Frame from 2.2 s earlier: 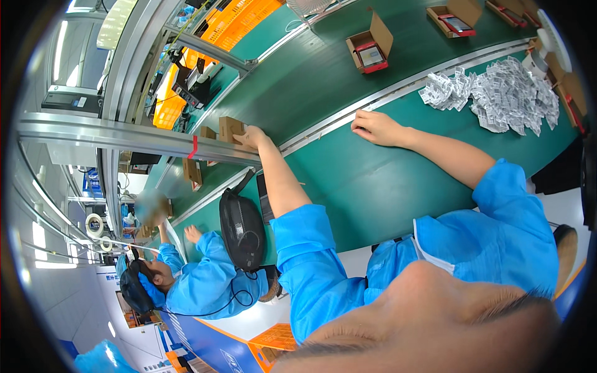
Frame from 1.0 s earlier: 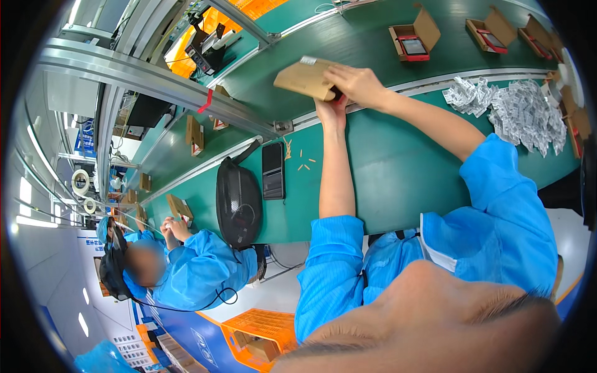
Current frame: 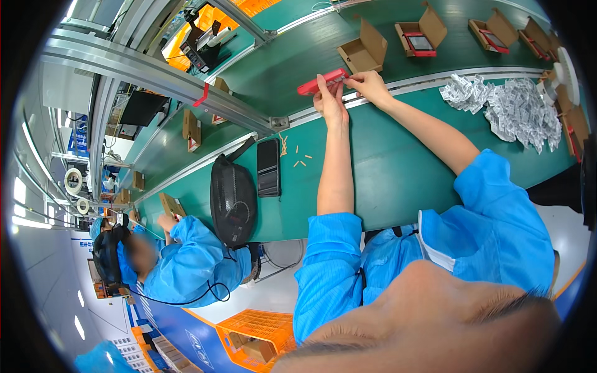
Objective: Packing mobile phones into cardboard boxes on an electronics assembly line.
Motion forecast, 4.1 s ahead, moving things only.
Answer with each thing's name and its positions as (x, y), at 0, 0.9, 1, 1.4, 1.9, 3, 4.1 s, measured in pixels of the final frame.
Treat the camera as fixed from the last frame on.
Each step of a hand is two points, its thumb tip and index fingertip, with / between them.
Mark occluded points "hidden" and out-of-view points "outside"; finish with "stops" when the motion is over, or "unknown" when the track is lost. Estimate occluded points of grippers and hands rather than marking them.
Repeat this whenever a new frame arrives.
red mobile phone: (322, 82) (345, 77) (350, 78) (355, 79) (367, 78) (400, 51) (393, 59)
left hand: (317, 78)/(327, 79) (327, 75)/(343, 68) (330, 75)/(350, 66) (337, 75)/(359, 67) (349, 77)/(372, 67) (380, 81)/(383, 78) (372, 77)/(376, 71)
right hand: (346, 83)/(348, 83) (453, 92)/(463, 90) (443, 84)/(456, 83) (450, 91)/(451, 90) (390, 86)/(380, 96) (384, 116)/(384, 112) (410, 66)/(407, 74)

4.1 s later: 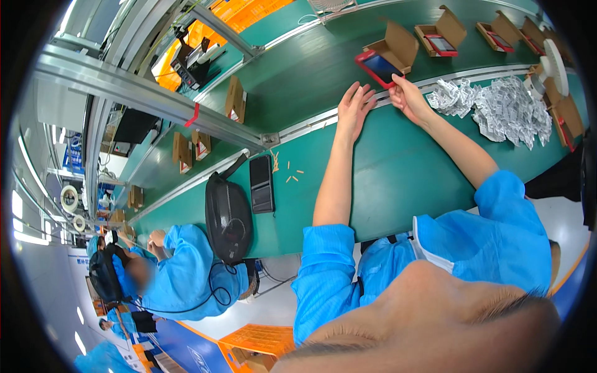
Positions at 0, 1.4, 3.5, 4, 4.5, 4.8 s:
red mobile phone: (379, 68) (357, 90) (432, 53) stops
brown cardboard box: (236, 99) (236, 99) (236, 99) (277, 76) (355, 47) (349, 64)
red mobile phone: hidden hidden (255, 99) (279, 82) (319, 91) (316, 91)
left hand: (359, 88)/(363, 82) (354, 90)/(346, 82) (290, 110)/(291, 110) (286, 106)/(281, 101) (293, 106)/(303, 88) (311, 89)/(318, 86)
right hand: (396, 74)/(393, 83) (383, 91)/(372, 101) (291, 100)/(299, 96) (289, 79)/(288, 71) (354, 54)/(353, 52) (379, 88)/(378, 87)

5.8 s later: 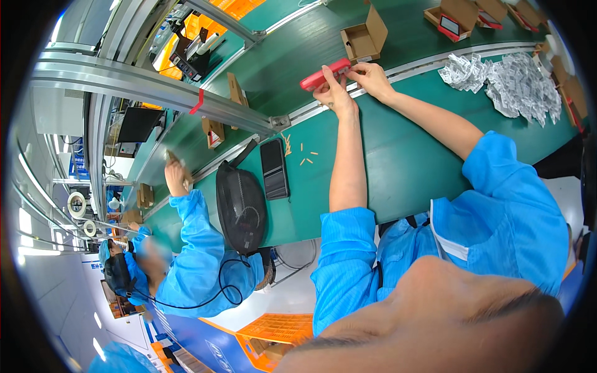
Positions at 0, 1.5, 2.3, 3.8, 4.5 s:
red mobile phone: (326, 75) (392, 39) (422, 28) stops
brown cardboard box: (237, 91) (237, 91) (258, 85) (349, 44) (397, 30)
red mobile phone: hidden (249, 99) (254, 98) (323, 74) (325, 76)
left hand: (323, 69)/(327, 73) (345, 65)/(359, 58) (272, 86)/(265, 86) (310, 80)/(316, 67) (320, 73)/(326, 73)
right hand: (347, 73)/(349, 74) (396, 51)/(389, 59) (379, 113)/(378, 109) (369, 62)/(369, 60) (348, 76)/(349, 77)

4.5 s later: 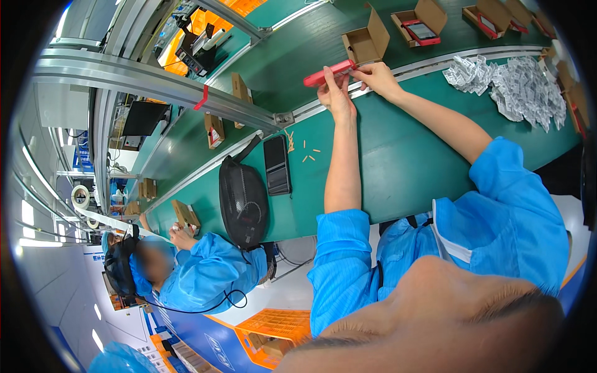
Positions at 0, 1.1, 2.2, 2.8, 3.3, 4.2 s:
red mobile phone: (329, 74) (366, 70) (413, 39) stops
brown cardboard box: (241, 91) (241, 91) (260, 83) (337, 49) (297, 78) (409, 30)
red mobile phone: hidden hidden (256, 97) (321, 63) (323, 67) (325, 74)
left hand: (324, 70)/(331, 71) (340, 70)/(361, 58) (277, 81)/(264, 84) (330, 67)/(330, 64) (303, 83)/(305, 73) (321, 71)/(327, 70)
right hand: (352, 74)/(354, 76) (426, 68)/(430, 64) (389, 97)/(390, 96) (343, 71)/(353, 58) (314, 91)/(302, 76) (365, 74)/(364, 74)

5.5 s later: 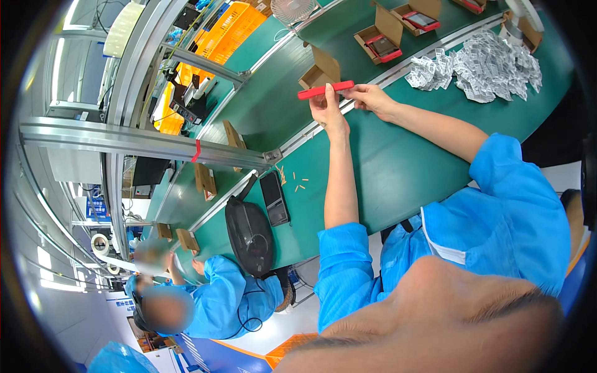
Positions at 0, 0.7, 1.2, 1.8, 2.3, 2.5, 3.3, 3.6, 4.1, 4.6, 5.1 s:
red mobile phone: (382, 48) (382, 48) (394, 37) (352, 100) (354, 102) (354, 102) (390, 35) (411, 30) (407, 30) (421, 24) (421, 24)
red mobile phone: (326, 90) (331, 85) (342, 80) (363, 65) stops
brown cardboard box: (233, 136) (233, 136) (233, 136) (233, 136) (233, 136) (233, 136) (233, 136) (233, 136) (248, 128) (296, 100) (282, 118)
left hand: (325, 87)/(321, 87) (322, 80)/(328, 86) (345, 92)/(346, 91) (350, 107)/(352, 89) (352, 111)/(354, 92) (353, 111)/(354, 92) (334, 107)/(349, 94) (337, 104)/(347, 94) (266, 122)/(247, 128) (300, 100)/(282, 103) (295, 120)/(298, 107)
right hand: (345, 96)/(345, 97) (408, 58)/(414, 51) (396, 34)/(405, 45) (378, 90)/(376, 107) (382, 96)/(378, 112) (382, 96)/(379, 113) (399, 33)/(397, 49) (416, 23)/(421, 36) (419, 32)/(422, 22) (339, 108)/(341, 97) (301, 126)/(295, 114)

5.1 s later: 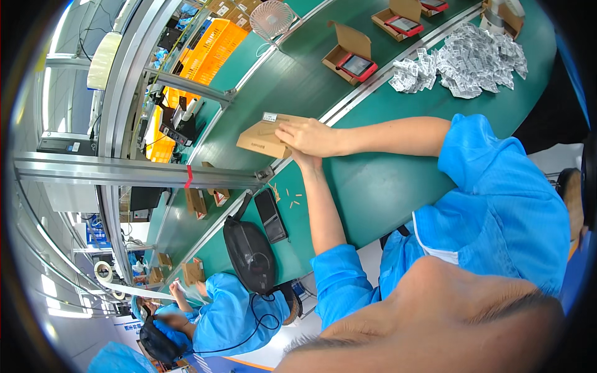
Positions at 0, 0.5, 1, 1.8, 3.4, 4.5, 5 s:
brown cardboard box: (271, 135) (310, 87) (330, 64) stops
red mobile phone: hidden (289, 136) (292, 135) (293, 138) (342, 72) stops
brown cardboard box: (219, 194) (219, 194) (219, 194) (219, 194) (219, 194) (273, 120) (255, 135)
red mobile phone: (220, 198) (220, 198) (220, 198) (220, 198) hidden (280, 121) (273, 142)
left hand: (285, 135)/(286, 121) (278, 140)/(288, 121) (293, 126)/(296, 129) (299, 125)/(300, 129) (258, 141)/(247, 147) (275, 125)/(276, 120) (266, 148)/(269, 134)
right hand: (291, 141)/(283, 129) (328, 74)/(329, 74) (331, 123)/(332, 123) (329, 134)/(324, 131) (361, 88)/(360, 99) (289, 112)/(294, 102) (285, 114)/(282, 107)

